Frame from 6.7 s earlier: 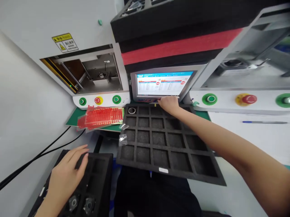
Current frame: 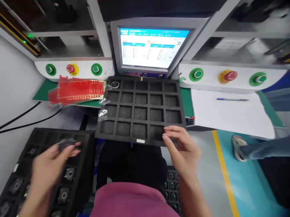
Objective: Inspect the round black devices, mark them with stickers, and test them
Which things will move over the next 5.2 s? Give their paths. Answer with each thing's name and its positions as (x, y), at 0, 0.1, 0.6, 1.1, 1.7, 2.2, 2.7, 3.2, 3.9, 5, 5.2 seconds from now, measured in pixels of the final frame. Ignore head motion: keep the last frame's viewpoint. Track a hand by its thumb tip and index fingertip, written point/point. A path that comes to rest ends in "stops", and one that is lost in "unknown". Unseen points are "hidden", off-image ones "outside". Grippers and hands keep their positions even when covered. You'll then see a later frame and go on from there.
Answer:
round smartwatch with silver case: hidden (105, 143) (138, 145) (136, 137) (133, 138) (134, 138) (137, 139) (142, 147) (147, 153) (147, 152) (145, 151)
clear protective film: hidden hidden hidden (188, 120) (180, 105) (181, 106) (181, 108) stops
small red sticker: hidden hidden hidden hidden hidden hidden hidden (151, 138) (165, 126) hidden hidden
small red sticker: hidden hidden hidden hidden hidden hidden hidden hidden (164, 131) (155, 135) (155, 130)
right hand: (164, 135)/(163, 136) (152, 138)/(151, 135) (143, 143)/(142, 147) (190, 122)/(190, 125) (180, 101)/(184, 103) (178, 106)/(184, 102) (155, 133)/(160, 131) (152, 140)/(160, 137) (153, 138)/(172, 127) (152, 141)/(166, 131) (150, 142)/(167, 130)

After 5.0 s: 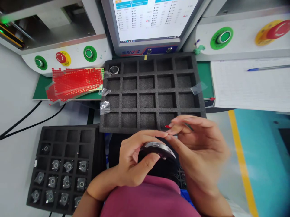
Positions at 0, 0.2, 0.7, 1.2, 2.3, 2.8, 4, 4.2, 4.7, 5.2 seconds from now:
round smartwatch with silver case: (159, 149) (157, 150) (157, 149) (160, 136) (158, 133) (155, 132) (155, 143) (156, 148) (157, 141) (155, 138)
small red sticker: hidden hidden hidden (166, 146) hidden hidden hidden hidden (159, 142) (156, 138)
small red sticker: (168, 127) (169, 121) hidden hidden hidden hidden (133, 121) (127, 129) (131, 127) (131, 129)
left hand: (163, 156)/(168, 148) (162, 156)/(167, 149) (161, 154)/(167, 146) (161, 141)/(164, 125) (160, 152)/(164, 125) (158, 152)/(159, 126) (155, 148)/(157, 141) (151, 150)/(159, 142) (155, 145)/(159, 137) (156, 144)/(158, 137)
right hand: (164, 134)/(185, 122) (162, 135)/(187, 120) (165, 133)/(186, 122) (162, 144)/(181, 135) (158, 142)/(176, 140) (156, 140)/(173, 136) (150, 146)/(146, 141) (152, 146)/(150, 146) (163, 146)/(154, 141) (155, 139)/(150, 136)

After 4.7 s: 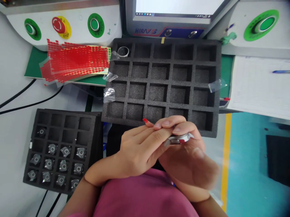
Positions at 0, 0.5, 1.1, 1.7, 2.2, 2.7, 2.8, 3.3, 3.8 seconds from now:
round smartwatch with silver case: (179, 139) (175, 135) (176, 141) (173, 126) (182, 118) (154, 86) (153, 87) (155, 92) (155, 92)
small red sticker: (182, 142) (178, 136) (177, 130) (176, 126) (182, 110) (167, 97) (164, 95) (155, 86) (155, 86)
small red sticker: (145, 120) (144, 122) (143, 125) (184, 107) (207, 118) (206, 120) (206, 121) (205, 124) hidden
left hand: (171, 142)/(175, 134) (171, 141)/(173, 134) (169, 145)/(173, 133) (179, 131)/(177, 122) (185, 118)/(187, 106) (154, 86)/(154, 83) (151, 87)/(153, 82) (205, 124)/(202, 122) (189, 123)/(193, 130)
right hand: (187, 146)/(176, 140) (173, 137)/(171, 133) (178, 142)/(176, 143) (212, 124)/(217, 115) (202, 119)/(228, 118) (211, 110)/(229, 110) (210, 109)/(225, 109) (207, 122)/(233, 123) (194, 128)/(210, 126)

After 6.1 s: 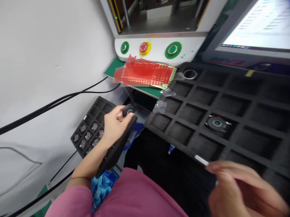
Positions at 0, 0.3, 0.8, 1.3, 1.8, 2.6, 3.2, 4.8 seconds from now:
round smartwatch with black case: (129, 111) (201, 148) (219, 162) (229, 156) (244, 161) (250, 163) (255, 178) (264, 186)
small red sticker: hidden hidden hidden hidden (238, 172) (248, 179) (257, 184) (267, 195)
left hand: (133, 114)/(130, 111) (201, 154)/(202, 144) (210, 170)/(231, 150) (212, 164)/(228, 149) (215, 167)/(248, 151) (228, 171)/(243, 157) (233, 178)/(241, 180) (233, 185)/(247, 178)
right hand: (207, 167)/(214, 176) (206, 163)/(211, 170) (233, 174)/(232, 182) (228, 169)/(232, 175) (235, 168)/(239, 179) (235, 168)/(239, 179) (250, 180)/(244, 172) (261, 187)/(266, 180)

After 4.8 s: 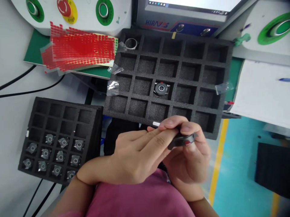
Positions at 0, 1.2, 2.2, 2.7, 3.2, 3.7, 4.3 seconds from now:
round smartwatch with silver case: (161, 89) (161, 89) (161, 89) (161, 89) (166, 84) (203, 91) hidden
round smartwatch with black case: (183, 140) (172, 136) (198, 121) (184, 113) (189, 76) (200, 71) (200, 71)
small red sticker: (162, 83) (162, 83) (162, 83) (162, 83) (179, 85) (198, 88) hidden
small red sticker: (187, 143) (176, 140) hidden hidden hidden hidden hidden
left hand: (169, 145)/(177, 134) (158, 140)/(169, 133) (192, 125)/(188, 123) (177, 111)/(178, 105) (160, 93)/(156, 85) (187, 107)/(181, 99) (194, 128)/(209, 126)
right hand: (183, 138)/(184, 133) (174, 145)/(173, 133) (206, 119)/(192, 119) (195, 111)/(192, 108) (198, 75)/(197, 71) (200, 100)/(198, 89) (205, 131)/(220, 121)

